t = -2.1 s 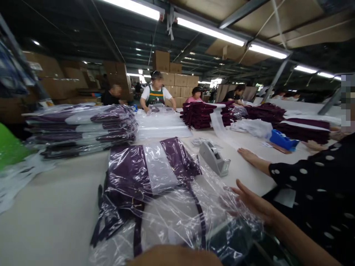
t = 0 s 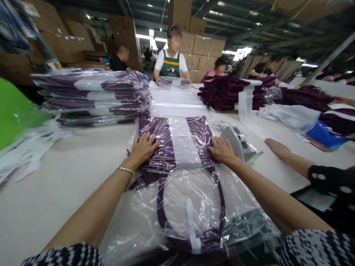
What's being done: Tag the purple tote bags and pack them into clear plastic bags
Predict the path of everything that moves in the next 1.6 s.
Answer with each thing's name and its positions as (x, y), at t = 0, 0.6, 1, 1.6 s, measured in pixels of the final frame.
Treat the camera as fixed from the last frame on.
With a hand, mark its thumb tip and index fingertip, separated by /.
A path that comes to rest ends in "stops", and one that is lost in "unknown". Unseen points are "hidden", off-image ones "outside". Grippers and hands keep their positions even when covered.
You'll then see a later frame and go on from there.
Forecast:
purple tote bag with white paper band: (180, 155) (184, 162) stops
clear plastic bag: (186, 181) (186, 194) (195, 206) (192, 196)
left hand: (159, 145)/(156, 137) outside/(190, 261) (173, 265)/(178, 265) (182, 250)/(191, 241)
right hand: (208, 148)/(212, 139) outside outside (197, 240)/(190, 224)

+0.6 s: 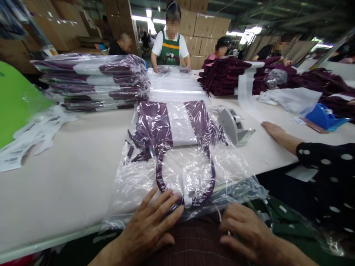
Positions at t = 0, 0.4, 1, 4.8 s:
left hand: (173, 232)/(181, 206) (166, 203)/(170, 204) (175, 202)/(183, 195) (108, 215)/(101, 204)
right hand: (221, 235)/(221, 233) (205, 221)/(199, 217) (188, 195)/(183, 185) unknown

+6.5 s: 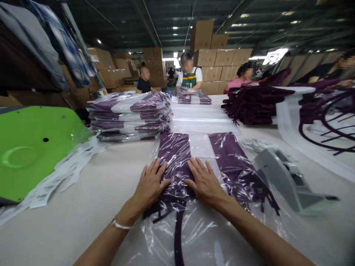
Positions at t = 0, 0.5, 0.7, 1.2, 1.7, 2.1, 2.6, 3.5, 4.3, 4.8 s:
clear plastic bag: (208, 199) (208, 199) (212, 213) (211, 216) (217, 214) (207, 204) (208, 203) (209, 203) (201, 196) (203, 201)
left hand: (167, 179)/(165, 163) outside outside outside outside/(143, 250) (202, 175)/(203, 177) (190, 186)/(191, 183) (189, 194)/(189, 188) (201, 210)/(206, 195) (200, 211)/(207, 196)
right hand: (185, 178)/(187, 161) (157, 208)/(158, 181) (164, 220)/(157, 191) (168, 221)/(163, 195) (163, 231)/(155, 222) (209, 182)/(204, 181) (200, 186)/(202, 175) (211, 187)/(211, 189) (319, 182)/(314, 189) (353, 209)/outside

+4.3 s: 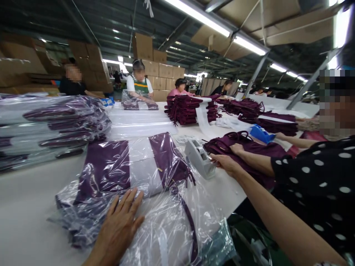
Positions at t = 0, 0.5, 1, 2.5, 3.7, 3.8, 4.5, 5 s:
purple tote bag with white paper band: (139, 177) (139, 177) (139, 177) (137, 184) (132, 184) stops
clear plastic bag: (145, 198) (146, 202) (151, 205) (150, 207) (135, 204) (135, 204) (130, 219) (122, 204)
left hand: (138, 212)/(142, 194) (137, 213)/(142, 194) (142, 215)/(143, 194) (113, 206)/(108, 186) (131, 258)/(143, 219) (131, 259)/(145, 220) outside outside
right hand: (210, 156)/(210, 161) (219, 165)/(222, 168) unknown

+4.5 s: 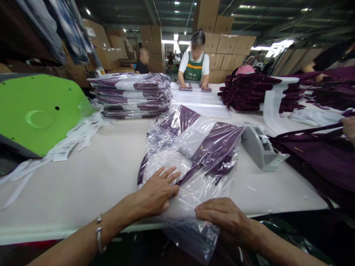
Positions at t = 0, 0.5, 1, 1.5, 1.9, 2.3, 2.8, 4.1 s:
clear plastic bag: (194, 166) (191, 155) (190, 150) (191, 149) (189, 152) (190, 151) (188, 149) (185, 154)
left hand: (167, 199)/(174, 195) (159, 195)/(159, 199) (158, 187)/(153, 191) (159, 176)/(150, 182) (182, 142)/(179, 148) (180, 145)/(180, 147) (179, 145)/(179, 148) (177, 144)/(177, 146)
right hand: (210, 226)/(197, 219) (202, 190)/(197, 192) (189, 156)/(193, 165) (189, 153)/(193, 161) (189, 153)/(192, 160) (190, 154)/(194, 160) (224, 170)/(222, 165) unknown

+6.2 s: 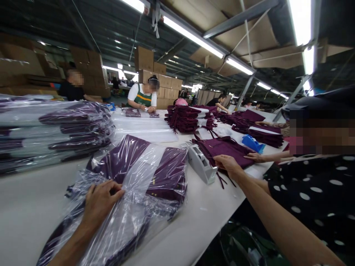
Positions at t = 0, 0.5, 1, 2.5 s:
left hand: (123, 189)/(121, 192) (121, 189)/(120, 191) (118, 187)/(119, 189) (125, 189)/(128, 178)
right hand: (215, 158)/(217, 163) (213, 187)/(218, 191) (118, 204)/(121, 200) (129, 178)/(134, 160)

